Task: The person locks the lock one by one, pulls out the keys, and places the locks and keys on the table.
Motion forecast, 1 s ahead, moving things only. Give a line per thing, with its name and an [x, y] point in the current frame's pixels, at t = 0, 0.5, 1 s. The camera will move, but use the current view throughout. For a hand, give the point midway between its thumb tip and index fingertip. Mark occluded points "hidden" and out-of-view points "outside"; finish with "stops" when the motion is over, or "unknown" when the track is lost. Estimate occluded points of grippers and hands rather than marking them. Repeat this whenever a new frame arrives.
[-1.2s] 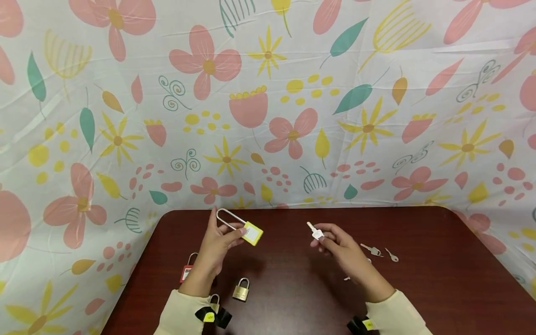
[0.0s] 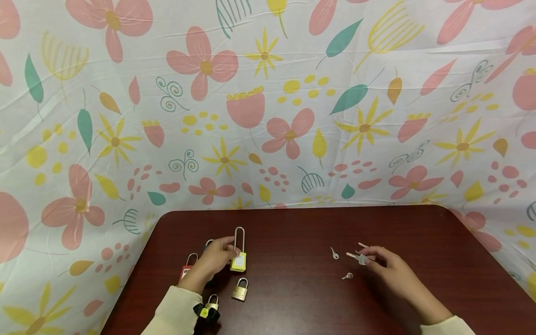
large silver key: [360, 259] [368, 273] hidden
right hand: [371, 255] [378, 269] unknown

